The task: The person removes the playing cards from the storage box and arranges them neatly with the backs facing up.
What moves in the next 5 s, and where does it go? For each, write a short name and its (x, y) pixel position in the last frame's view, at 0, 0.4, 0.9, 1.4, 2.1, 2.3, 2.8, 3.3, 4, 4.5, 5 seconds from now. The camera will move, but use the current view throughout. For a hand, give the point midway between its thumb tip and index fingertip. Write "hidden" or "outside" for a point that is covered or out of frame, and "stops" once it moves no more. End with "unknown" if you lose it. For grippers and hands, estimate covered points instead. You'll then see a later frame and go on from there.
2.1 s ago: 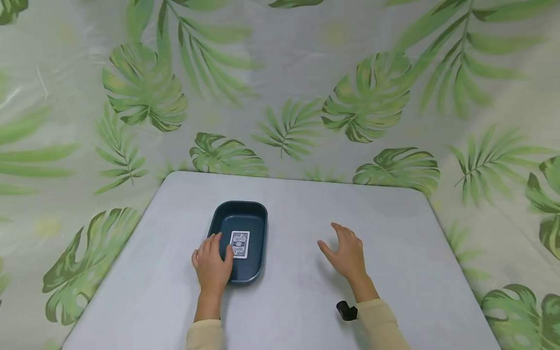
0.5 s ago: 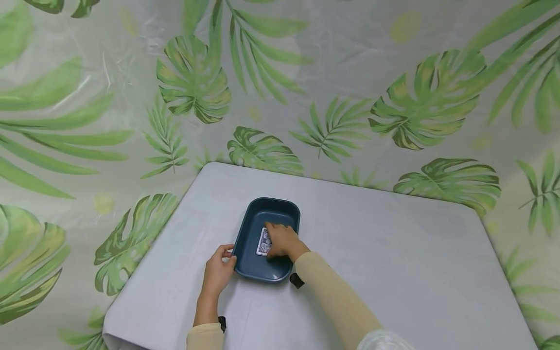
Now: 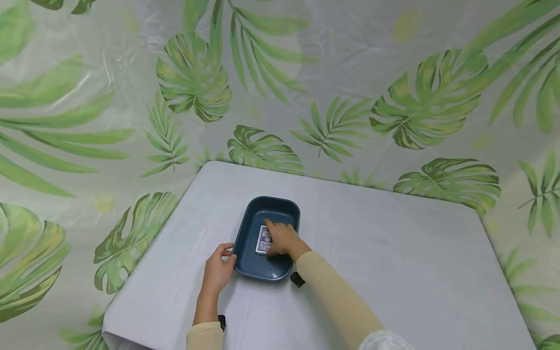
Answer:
blue-backed playing card: (265, 239) (267, 237) (296, 219) (315, 225) (314, 241) stops
right hand: (269, 236) (270, 233) (298, 220) (318, 226) (317, 242) (316, 242) (316, 243) (295, 220) (268, 239) stops

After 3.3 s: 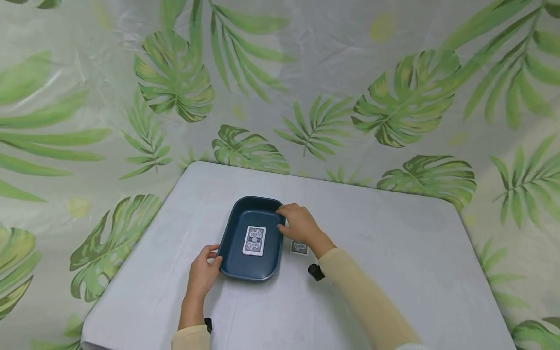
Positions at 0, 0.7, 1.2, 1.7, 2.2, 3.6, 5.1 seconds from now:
blue-backed playing card: (255, 240) (255, 240) (251, 241) (250, 241) (251, 234) (316, 226) (320, 242)
right hand: (281, 219) (255, 239) (255, 238) (255, 237) (256, 231) (319, 224) (320, 236)

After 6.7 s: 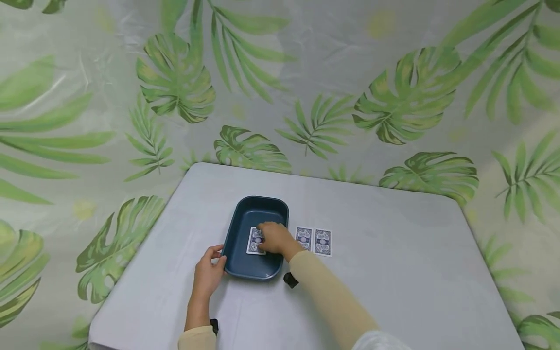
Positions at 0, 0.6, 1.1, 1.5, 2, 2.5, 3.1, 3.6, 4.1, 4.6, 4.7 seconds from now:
blue-backed playing card: (256, 240) (255, 240) (255, 240) (254, 235) (271, 226) (314, 221) (346, 242) (344, 246) stops
right hand: (261, 236) (260, 238) (259, 237) (258, 232) (276, 225) (317, 220) (349, 240) (347, 244) (346, 244) (322, 225) (314, 223)

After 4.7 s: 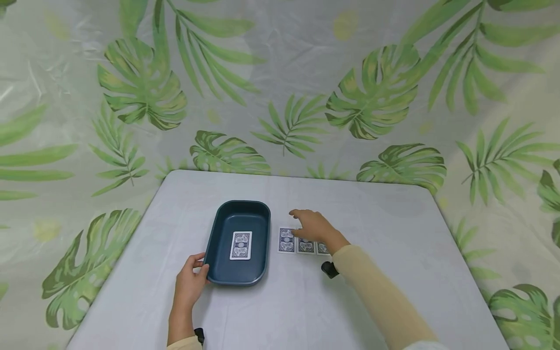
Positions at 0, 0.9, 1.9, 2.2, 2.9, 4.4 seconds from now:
blue-backed playing card: (241, 245) (241, 245) (239, 244) (238, 244) (248, 227) (342, 236)
right hand: (295, 222) (255, 233) (245, 242) (244, 241) (256, 224) (346, 235)

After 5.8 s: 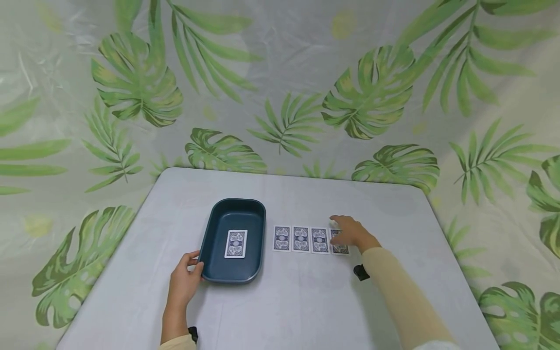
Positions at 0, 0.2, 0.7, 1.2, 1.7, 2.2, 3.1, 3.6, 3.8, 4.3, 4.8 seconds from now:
blue-backed playing card: (235, 243) (235, 243) (235, 243) (235, 243) (235, 243) (232, 243) (232, 242) (239, 230) (249, 222) (296, 220) (333, 229)
right hand: (333, 229) (323, 224) (287, 216) (258, 218) (240, 233) (238, 241) (238, 239) (244, 229) (254, 221) (301, 219) (336, 229)

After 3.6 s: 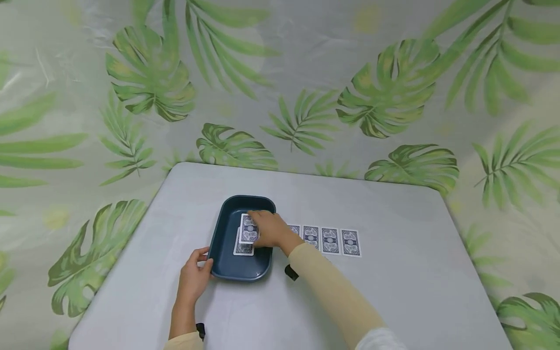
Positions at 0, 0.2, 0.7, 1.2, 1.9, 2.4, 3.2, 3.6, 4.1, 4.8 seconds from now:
blue-backed playing card: (249, 228) (259, 221) (308, 220) (345, 231) (371, 240) stops
right hand: (254, 227) (264, 220) (311, 219) (348, 230) (373, 241) (376, 243) (356, 221) (319, 211) (281, 213) (249, 235)

